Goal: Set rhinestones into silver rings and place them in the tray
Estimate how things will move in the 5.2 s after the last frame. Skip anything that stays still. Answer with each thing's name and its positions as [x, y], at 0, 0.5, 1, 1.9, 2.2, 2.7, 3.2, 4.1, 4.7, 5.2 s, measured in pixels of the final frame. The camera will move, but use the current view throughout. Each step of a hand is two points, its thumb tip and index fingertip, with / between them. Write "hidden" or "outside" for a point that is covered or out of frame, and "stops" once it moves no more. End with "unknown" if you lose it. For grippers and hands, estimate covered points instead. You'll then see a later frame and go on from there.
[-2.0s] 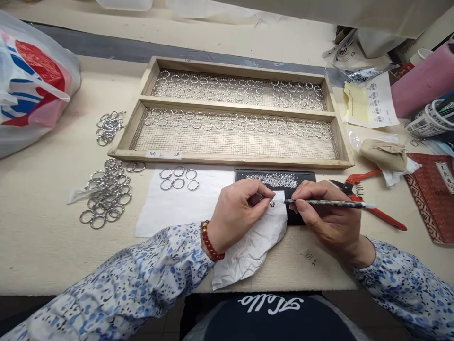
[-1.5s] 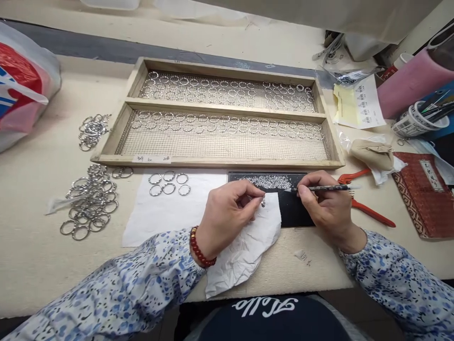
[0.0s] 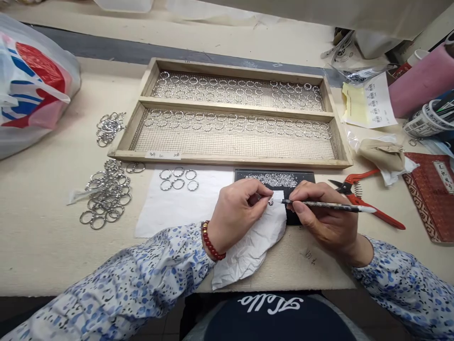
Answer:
patterned rhinestone picker pencil: [325, 205] [324, 204] [331, 192] [334, 193] [327, 204] [325, 206] [327, 205] [331, 202] [310, 217] [335, 223]
silver ring: [271, 201] [271, 201] [270, 200] [269, 200] [270, 202] [271, 202] [271, 202] [270, 199] [264, 191] [230, 159]
left hand: [264, 197]/[271, 197] [265, 198]/[272, 198] [265, 196]/[270, 196] [264, 196]/[270, 197] [265, 198]/[272, 198] [265, 198]/[272, 198] [266, 198]/[273, 198] [265, 197]/[272, 196] [262, 192]/[266, 188] [233, 156]/[235, 152]
right hand: [294, 205]/[293, 205] [294, 204]/[292, 204] [309, 189]/[307, 193] [310, 189]/[309, 194] [297, 204]/[296, 205] [295, 205]/[293, 205] [297, 204]/[295, 204] [302, 201]/[300, 203] [286, 217]/[281, 215] [303, 218]/[300, 220]

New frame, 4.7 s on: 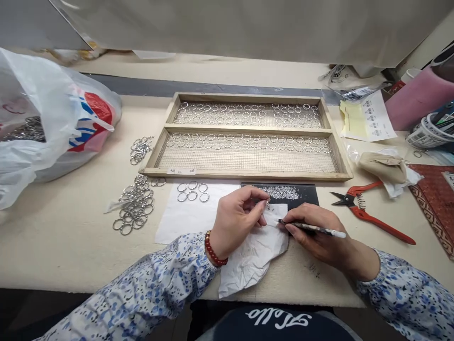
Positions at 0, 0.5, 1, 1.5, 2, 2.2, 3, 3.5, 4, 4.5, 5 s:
patterned rhinestone picker pencil: [311, 227] [333, 233] [333, 268] [326, 260] [321, 254] [323, 254] [341, 254] [301, 246] [288, 247] [299, 248] [300, 251]
crumpled white tissue: [253, 250] [253, 250] [253, 250] [253, 250] [253, 250] [253, 250] [253, 250] [255, 243] [261, 253] [262, 249] [263, 253]
silver ring: [267, 203] [236, 175] [319, 156] hidden hidden hidden [331, 159] stops
left hand: [265, 203]/[269, 200] [239, 172]/[241, 168] [313, 150]/[314, 154] [323, 148]/[324, 145] [323, 145]/[323, 143] [323, 147]/[324, 144] [257, 203]/[263, 195] [252, 231]/[254, 234] [262, 246]/[261, 250] [195, 192]/[201, 196] [207, 189]/[204, 197]
right hand: [289, 227]/[284, 225] [303, 228]/[299, 230] [307, 256]/[303, 258] [306, 250]/[305, 250] [303, 247]/[303, 245] [306, 248]/[303, 246] [313, 237]/[299, 238] [284, 248]/[274, 240] [277, 242]/[278, 251] [288, 241]/[278, 244] [288, 244]/[279, 248]

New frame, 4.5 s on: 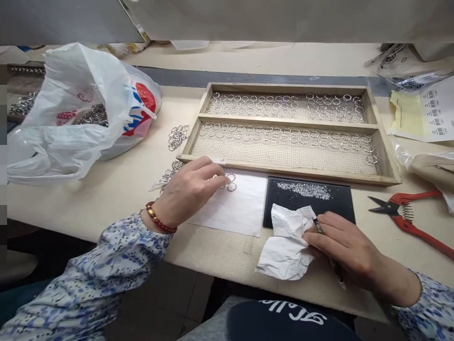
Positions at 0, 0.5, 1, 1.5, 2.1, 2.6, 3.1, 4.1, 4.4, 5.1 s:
patterned rhinestone picker pencil: [328, 249] [329, 253] [331, 248] [313, 241] [360, 222] [341, 221] [347, 220] [374, 212] [352, 208] [330, 206]
crumpled white tissue: [287, 242] [288, 247] [289, 232] [279, 242] [277, 244] stops
silver ring: [231, 187] [232, 187] [269, 190] [284, 194] [303, 202] [305, 205] [308, 201] [293, 189] [293, 197] [287, 193]
left hand: [225, 180]/[229, 184] [235, 178]/[231, 185] [263, 183]/[271, 187] [282, 193]/[283, 190] [311, 199]/[303, 195] [313, 203]/[299, 194] [314, 204]/[298, 195] [298, 197]/[295, 195] [297, 208]/[296, 207] [290, 205]/[289, 202]
right hand: [315, 240]/[304, 241] [316, 242]/[306, 245] [314, 238]/[310, 242] [293, 242]/[291, 223] [328, 210]/[325, 213] [309, 212]/[309, 210] [313, 206]/[313, 207] [341, 203]/[330, 180] [323, 202]/[320, 196] [310, 201]/[307, 200]

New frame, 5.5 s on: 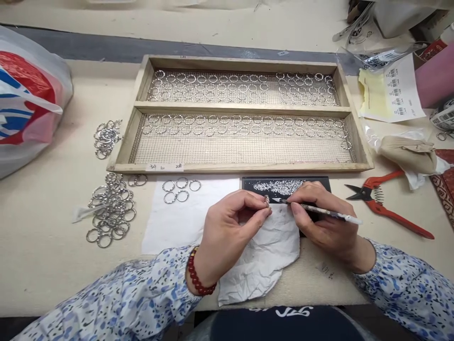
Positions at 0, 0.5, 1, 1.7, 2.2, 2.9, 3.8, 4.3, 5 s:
patterned rhinestone picker pencil: [315, 210] [331, 231] [332, 232] [334, 228] [318, 207] [333, 225] [332, 225] [332, 228] [322, 207]
right hand: [294, 205]/[289, 206] [303, 224]/[298, 221] [303, 224]/[298, 224] [307, 220]/[303, 218] [298, 203]/[294, 203] [304, 219]/[300, 217] [303, 219]/[299, 218] [303, 223]/[298, 218] [302, 203]/[296, 203]

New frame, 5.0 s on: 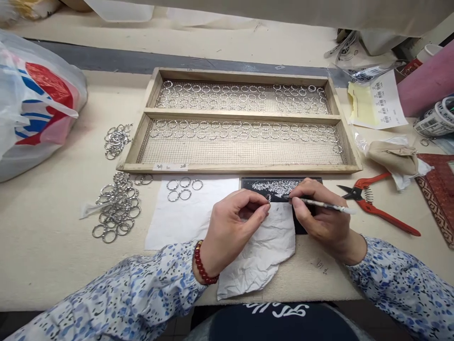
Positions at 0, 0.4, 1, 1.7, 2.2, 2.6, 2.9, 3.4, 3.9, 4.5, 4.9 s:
patterned rhinestone picker pencil: [314, 203] [308, 202] [321, 215] [323, 215] [320, 199] [318, 199] [323, 212] [323, 215] [323, 215] [327, 212] [325, 200]
right hand: [296, 200]/[290, 200] [291, 198]/[286, 198] [297, 214]/[292, 209] [299, 213]/[295, 209] [299, 196]/[296, 198] [298, 196]/[295, 198] [301, 209]/[297, 208] [299, 214]/[295, 210] [299, 214]/[295, 210] [304, 207]/[299, 205] [302, 196]/[299, 199]

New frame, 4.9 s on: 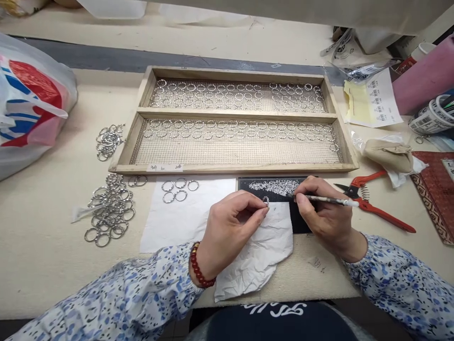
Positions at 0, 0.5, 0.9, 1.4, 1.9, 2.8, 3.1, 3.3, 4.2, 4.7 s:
patterned rhinestone picker pencil: [321, 199] [322, 199] [322, 211] [320, 210] [320, 209] [328, 204] [324, 196] [323, 196] [329, 198] [320, 213]
right hand: [299, 196]/[296, 199] [299, 195]/[297, 198] [298, 209]/[295, 211] [296, 209]/[294, 212] [297, 208]/[293, 212] [303, 201]/[300, 202] [302, 193]/[300, 198] [301, 193]/[299, 198] [304, 195]/[301, 199] [296, 211]/[293, 209]

